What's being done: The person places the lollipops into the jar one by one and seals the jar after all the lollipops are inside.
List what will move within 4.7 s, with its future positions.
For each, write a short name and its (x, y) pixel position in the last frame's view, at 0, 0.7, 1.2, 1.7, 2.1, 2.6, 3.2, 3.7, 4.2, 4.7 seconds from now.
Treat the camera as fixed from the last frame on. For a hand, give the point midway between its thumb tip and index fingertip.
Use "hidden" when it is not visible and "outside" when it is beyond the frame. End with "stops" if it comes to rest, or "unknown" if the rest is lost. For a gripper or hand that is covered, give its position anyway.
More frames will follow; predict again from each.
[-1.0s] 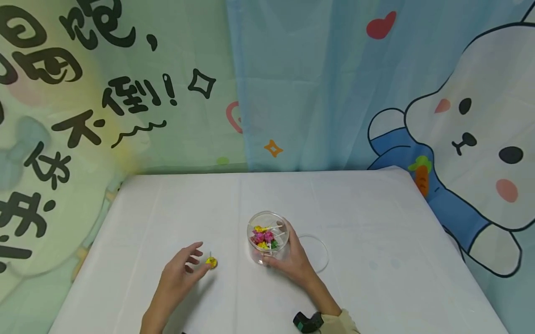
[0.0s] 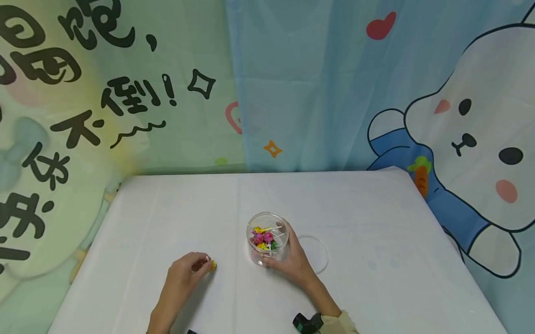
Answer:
yellow lollipop: (212, 264) (211, 247) (228, 236) (254, 227) (279, 244) stops
left hand: (224, 260) (216, 244) (232, 235) (255, 223) (255, 222) (251, 224) (272, 235) stops
right hand: (282, 235) (282, 235) (282, 235) (282, 235) (282, 235) (282, 235) (284, 236) (286, 237) (322, 255) (322, 247)

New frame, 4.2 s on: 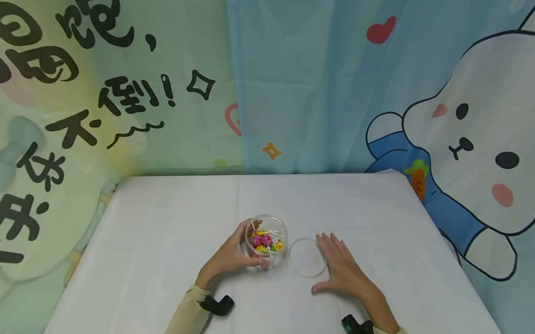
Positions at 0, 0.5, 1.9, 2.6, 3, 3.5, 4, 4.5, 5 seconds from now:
clear round jar lid: (308, 258) (307, 258) (269, 233) (266, 236) stops
right hand: (321, 257) (321, 250) (269, 234) (271, 239) (276, 233) (282, 231) (279, 235) (280, 231) (280, 229)

